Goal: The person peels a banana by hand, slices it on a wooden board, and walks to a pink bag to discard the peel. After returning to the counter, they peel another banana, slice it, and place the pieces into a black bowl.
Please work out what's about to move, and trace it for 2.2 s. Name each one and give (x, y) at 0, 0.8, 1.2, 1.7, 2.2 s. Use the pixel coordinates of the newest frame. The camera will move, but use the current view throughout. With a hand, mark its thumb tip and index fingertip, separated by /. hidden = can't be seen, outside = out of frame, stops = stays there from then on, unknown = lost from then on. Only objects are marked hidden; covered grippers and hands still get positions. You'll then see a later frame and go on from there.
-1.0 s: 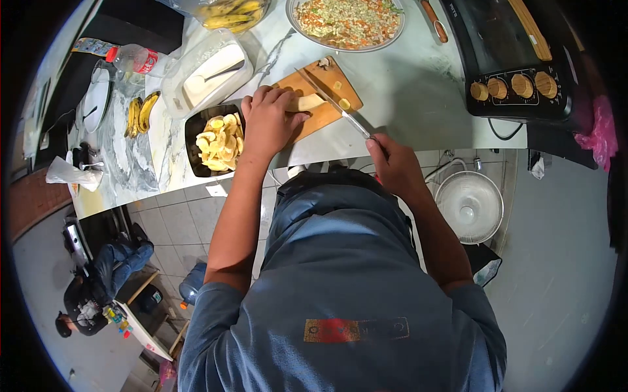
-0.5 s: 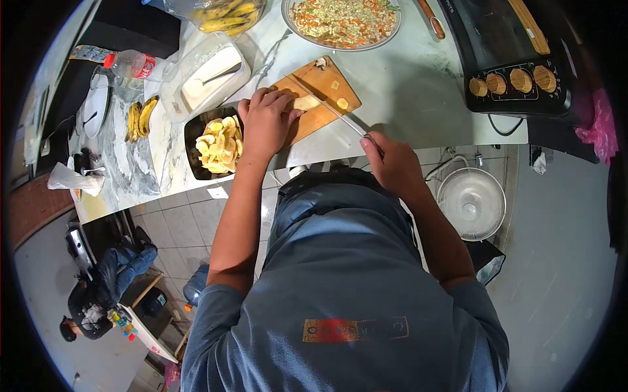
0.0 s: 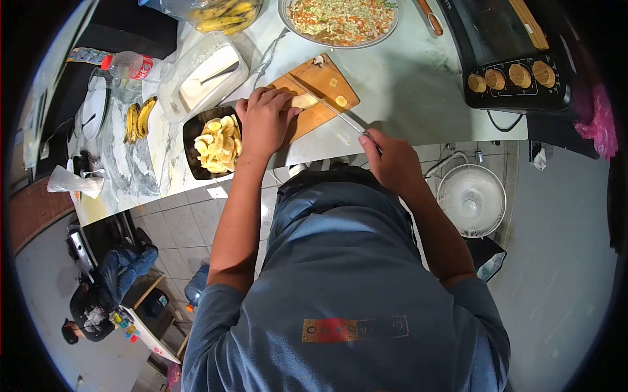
right hand: (363, 139)/(371, 147) (363, 140)/(371, 148) (365, 141)/(371, 144) (377, 140)/(379, 143) (367, 141)/(371, 146)

